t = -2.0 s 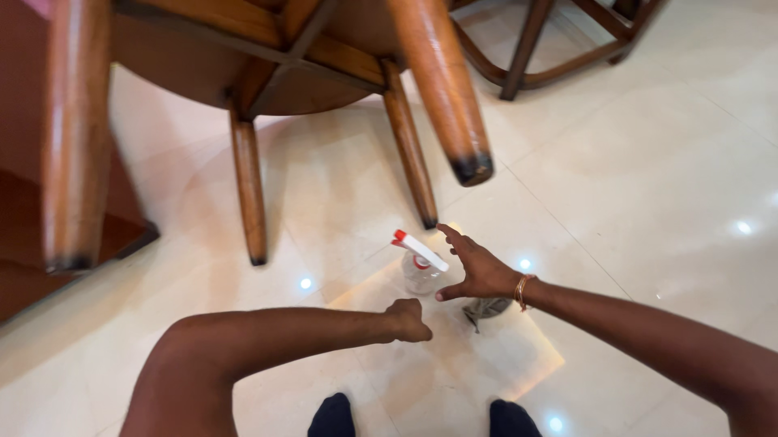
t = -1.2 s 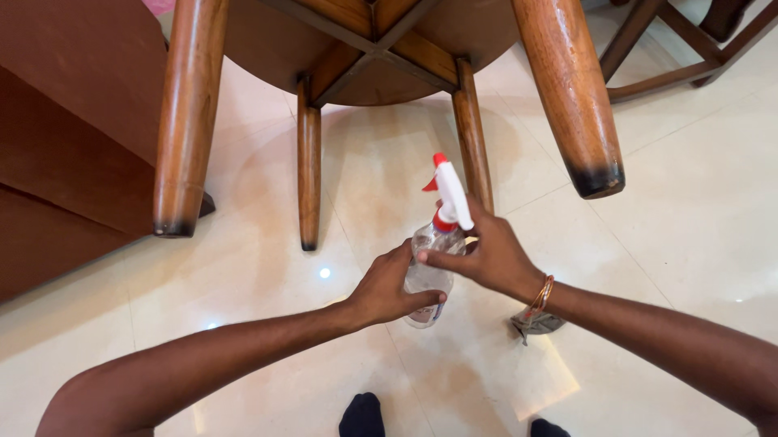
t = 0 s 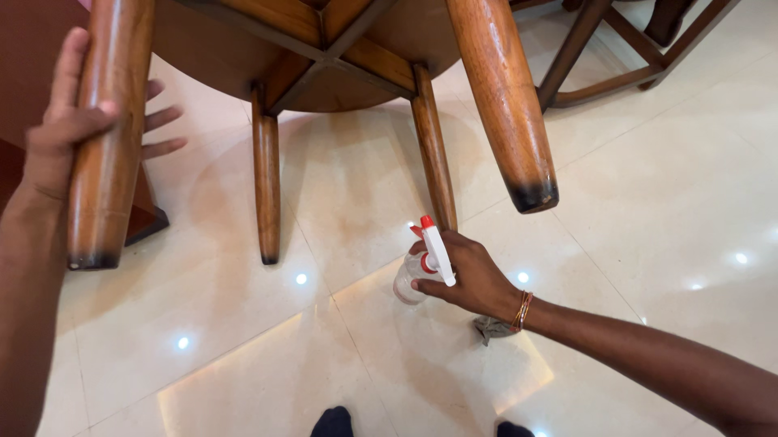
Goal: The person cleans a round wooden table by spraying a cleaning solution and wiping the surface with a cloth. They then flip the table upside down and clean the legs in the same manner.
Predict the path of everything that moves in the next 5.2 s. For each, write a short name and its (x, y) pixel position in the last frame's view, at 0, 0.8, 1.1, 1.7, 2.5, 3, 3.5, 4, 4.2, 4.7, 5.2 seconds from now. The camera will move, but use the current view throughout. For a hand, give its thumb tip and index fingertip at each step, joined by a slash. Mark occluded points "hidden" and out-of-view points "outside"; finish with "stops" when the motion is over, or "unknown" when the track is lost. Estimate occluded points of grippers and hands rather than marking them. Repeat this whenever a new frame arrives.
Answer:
clear spray bottle with red and white trigger: (422, 267) (381, 260) (408, 305) (528, 351) (556, 322) (512, 294) (477, 286) (579, 300) (592, 301) (604, 294) (614, 233)
round wooden table: (331, 61) (325, 56) (333, 54) (349, 63) (354, 67) (352, 67) (347, 73) (350, 73) (359, 77) stops
left hand: (132, 122)/(77, 27) (210, 131)/(188, 57) (300, 137)/(323, 118) (508, 80)/(502, 79) (489, 30)/(501, 23) outside outside outside (344, 0)/outside (488, 239)/(489, 229) (526, 290)/(525, 271)
right hand: (415, 287)/(413, 245) (395, 286)/(387, 242) (414, 328)/(413, 286) (480, 320)/(473, 228) (489, 268)/(503, 252) (436, 243)/(449, 225) (414, 219)/(436, 211) (494, 238)/(511, 225) (513, 251)/(530, 239) (519, 279)/(536, 261) (566, 208)/(585, 194)

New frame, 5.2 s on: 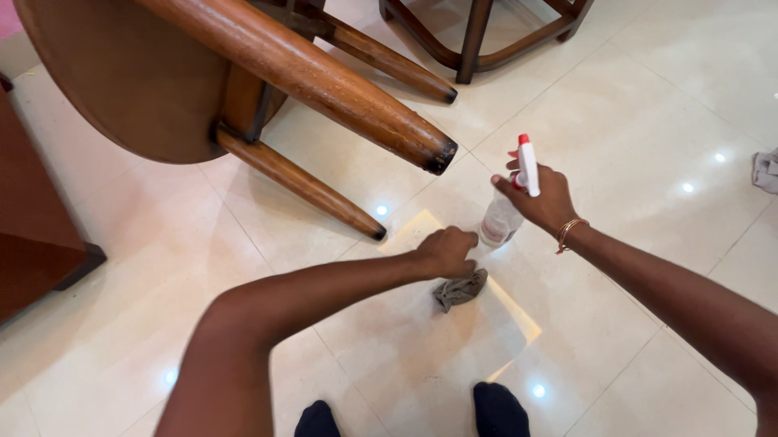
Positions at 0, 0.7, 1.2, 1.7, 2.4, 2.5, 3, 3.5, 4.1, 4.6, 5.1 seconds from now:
grey cleaning cloth: (461, 290) (464, 290) (471, 233) (383, 100) (400, 154) (411, 152) (424, 178) (351, 120) (357, 113) (364, 107) hidden
left hand: (471, 267)/(468, 247) (455, 299)/(460, 284) (434, 237)/(446, 221) (401, 54)/(424, 36) (414, 138)/(428, 92) (415, 135)/(423, 109) (438, 156)/(442, 106) (354, 112)/(368, 79) (245, 73)/(230, 6) (393, 132)/(401, 86) (386, 110)/(399, 84)
right hand: (493, 179)/(510, 162) (519, 271)/(528, 242) (463, 254)/(455, 220) (431, 121)/(430, 93) (418, 171)/(430, 116) (423, 165)/(436, 123) (445, 174)/(460, 146) (373, 142)/(386, 91) (262, 70)/(260, 20) (416, 152)/(418, 103) (406, 154)/(414, 128)

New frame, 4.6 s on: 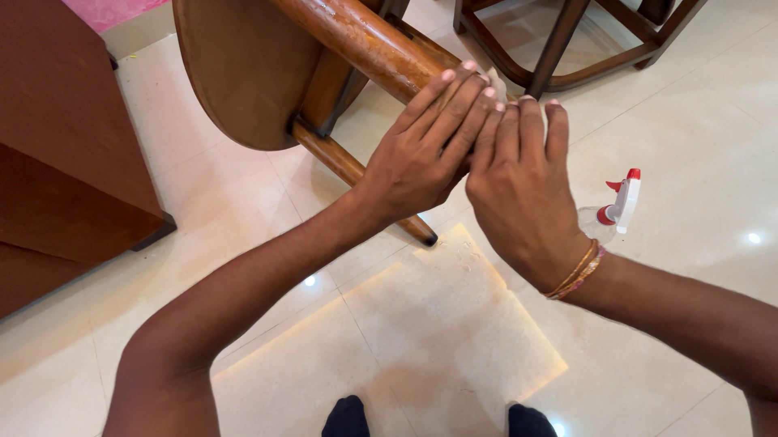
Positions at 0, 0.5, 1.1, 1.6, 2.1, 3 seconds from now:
grey cleaning cloth: (490, 97) hidden hidden outside (396, 29) outside
left hand: (470, 133)/(486, 90) (468, 111)/(483, 88) (318, 25)/outside (329, 51)/outside (389, 79)/(394, 23) outside
right hand: (490, 154)/(501, 108) (479, 156)/(491, 132) (332, 40)/(324, 23) (319, 77)/(307, 21) (420, 109)/(410, 51) (440, 131)/(454, 65)

